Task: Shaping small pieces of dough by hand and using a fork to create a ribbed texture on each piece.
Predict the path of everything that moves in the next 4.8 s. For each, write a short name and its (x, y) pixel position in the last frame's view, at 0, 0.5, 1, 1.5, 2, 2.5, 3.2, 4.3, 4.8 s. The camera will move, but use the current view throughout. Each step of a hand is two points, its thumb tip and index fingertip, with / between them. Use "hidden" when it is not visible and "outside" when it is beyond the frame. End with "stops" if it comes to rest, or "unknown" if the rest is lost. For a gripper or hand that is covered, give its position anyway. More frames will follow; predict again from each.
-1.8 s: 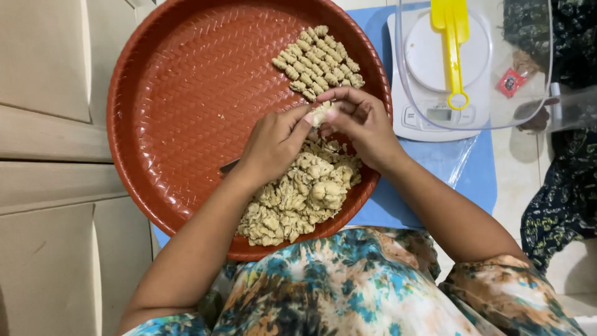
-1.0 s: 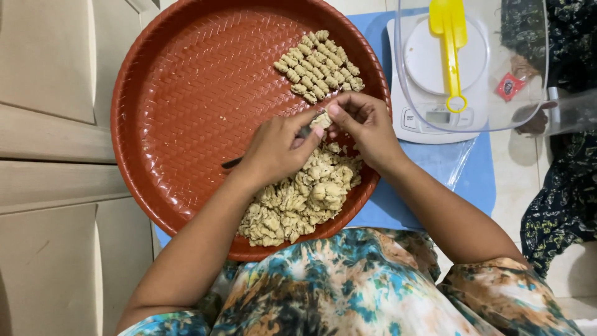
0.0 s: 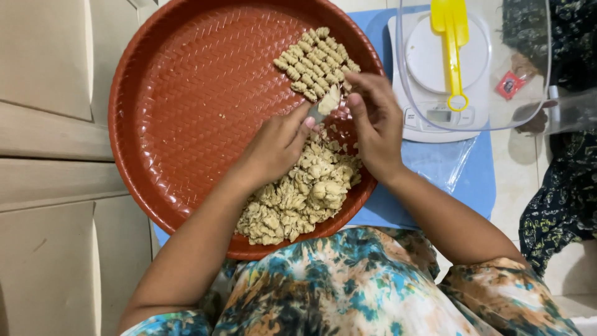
left hand: (308, 131)/(319, 125) (307, 132)/(320, 129) (306, 132)/(319, 128) (305, 133)/(317, 133) (307, 132)/(320, 134) (306, 132)/(319, 136) (311, 136)/(323, 135) stops
right hand: (351, 90)/(342, 75) (314, 113)/(320, 100) (324, 102)/(326, 99) (317, 107)/(314, 109) (316, 109)/(320, 108) (324, 104)/(326, 103) (329, 101)/(334, 102) (326, 105)/(328, 105) (321, 105)/(325, 99)

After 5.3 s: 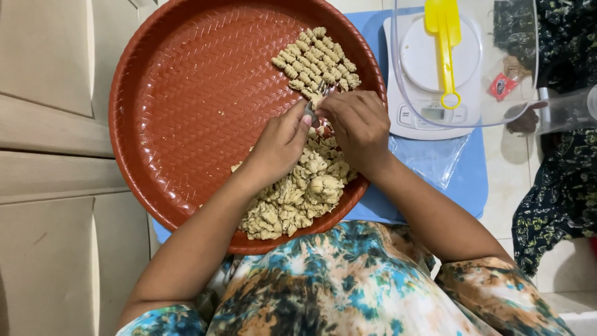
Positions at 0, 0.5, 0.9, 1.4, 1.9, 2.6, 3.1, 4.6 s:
metal fork: (311, 113) (310, 112) (311, 114) (312, 113) (303, 99) (286, 86) (284, 85) (276, 84)
small piece of dough: (318, 100) (316, 101) (318, 100) (318, 102) (338, 82) (338, 66) (335, 87) (335, 90)
left hand: (307, 127)/(317, 133) (306, 127)/(317, 131) (307, 130)/(319, 129) (307, 136)/(319, 122) (291, 126)/(299, 109) (280, 106)/(282, 99) (279, 106)/(282, 93) (273, 106)/(277, 105)
right hand: (317, 106)/(318, 105) (320, 103)/(321, 97) (317, 104)/(319, 88) (310, 113)/(315, 91) (341, 81)/(331, 79) (339, 66)/(331, 57) (334, 94)/(341, 88) (319, 143)/(305, 139)

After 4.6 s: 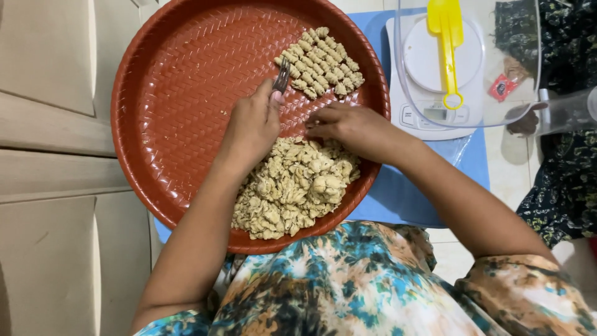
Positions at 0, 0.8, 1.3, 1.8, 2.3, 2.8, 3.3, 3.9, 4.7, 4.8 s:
metal fork: (281, 81) (285, 84) (287, 85) (281, 83) (283, 85) (286, 85) (292, 87) (296, 91) (304, 108) (305, 107)
left hand: (277, 103)/(281, 102) (283, 106)/(286, 105) (285, 106)/(288, 100) (280, 103)/(282, 100) (281, 105)/(284, 102) (283, 107)/(286, 102) (286, 107)/(289, 101) (290, 110)/(295, 105) (321, 141)/(317, 135) (324, 134)/(318, 133)
right hand: (323, 141)/(309, 137) (350, 150)/(332, 130) (344, 144)/(332, 144) (299, 132)/(298, 126) (327, 128)/(327, 126) (351, 130)/(344, 135) (333, 138)/(331, 133) (337, 125)/(333, 126) (318, 138)/(313, 124) (316, 144)/(312, 120)

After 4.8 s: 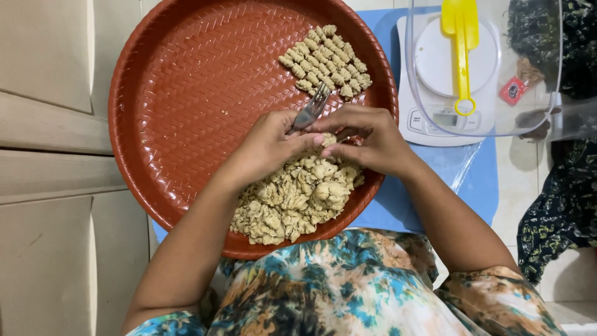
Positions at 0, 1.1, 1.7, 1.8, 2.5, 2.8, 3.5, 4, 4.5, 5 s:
metal fork: (310, 112) (314, 118) (318, 121) (317, 120) (324, 123) (328, 140) (324, 143) (310, 132) (308, 135) (305, 133)
small piece of dough: (327, 141) (331, 143) (331, 141) (333, 139) (344, 129) (340, 118) (341, 123) (328, 126) (319, 131) (325, 128)
left hand: (328, 141)/(322, 139) (340, 148)/(332, 145) (333, 149)/(324, 158) (333, 150)/(323, 158) (331, 145)/(325, 159) (326, 179)/(316, 175) (325, 173)/(314, 167) (306, 144)/(314, 141) (304, 145)/(320, 137) (322, 142)/(327, 148)
right hand: (320, 151)/(316, 125) (326, 147)/(329, 138) (319, 150)/(324, 135) (321, 148)/(326, 136) (354, 123)/(348, 137) (348, 103)/(341, 103) (344, 106)/(337, 101) (329, 127)/(319, 115) (318, 134)/(317, 124) (327, 129)/(321, 124)

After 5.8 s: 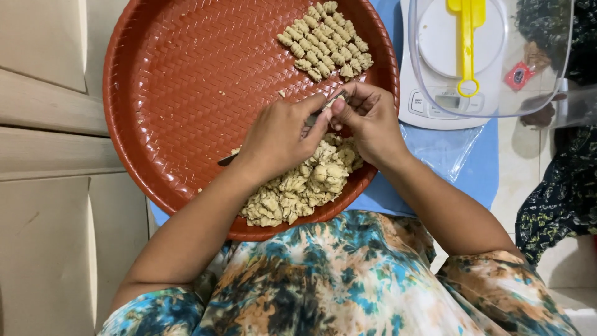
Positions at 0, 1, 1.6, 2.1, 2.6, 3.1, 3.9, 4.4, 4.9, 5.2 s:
small piece of dough: (331, 104) (332, 101) (332, 106) (327, 103) (329, 107) (324, 113) (330, 89) stops
left hand: (323, 123)/(328, 115) (323, 122)/(322, 120) (316, 120)/(320, 130) (316, 126)/(321, 124) (319, 130)/(321, 137) (313, 133)/(309, 142) (311, 130)/(331, 125) stops
right hand: (329, 98)/(328, 101) (325, 103)/(323, 100) (332, 97)/(321, 94) (336, 92)/(326, 91) (326, 109)/(325, 96) (325, 116)/(322, 96) (314, 109)/(316, 90) (326, 102)/(323, 97) (328, 95)/(329, 91) (330, 97)/(325, 99)

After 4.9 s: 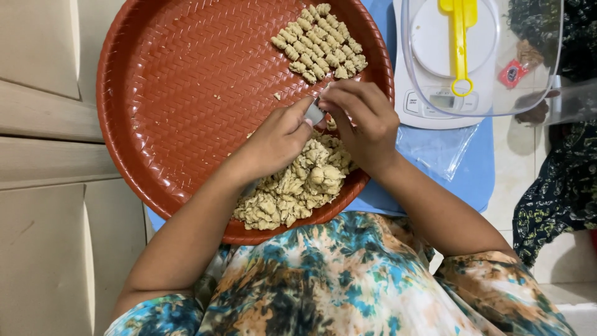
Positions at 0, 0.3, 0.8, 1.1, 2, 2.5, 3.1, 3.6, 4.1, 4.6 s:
small piece of dough: (326, 91) (326, 90) (328, 90) (329, 89) (330, 89) (341, 87) (327, 103) (325, 93) (328, 92) (332, 89)
left hand: (304, 136)/(324, 129) (305, 135)/(323, 129) (307, 133)/(326, 125) (307, 133)/(329, 121) (308, 134)/(329, 123) (307, 136)/(325, 123) (305, 133)/(326, 120) (305, 131)/(327, 119) (310, 130)/(326, 128) (315, 125)/(324, 133)
right hand: (322, 98)/(323, 94) (324, 99)/(319, 101) (327, 97)/(326, 96) (329, 89)/(331, 85) (326, 96)/(325, 88) (343, 83)/(338, 78) (327, 99)/(323, 89) (327, 92)/(325, 77) (331, 89)/(326, 75) (334, 90)/(325, 70)

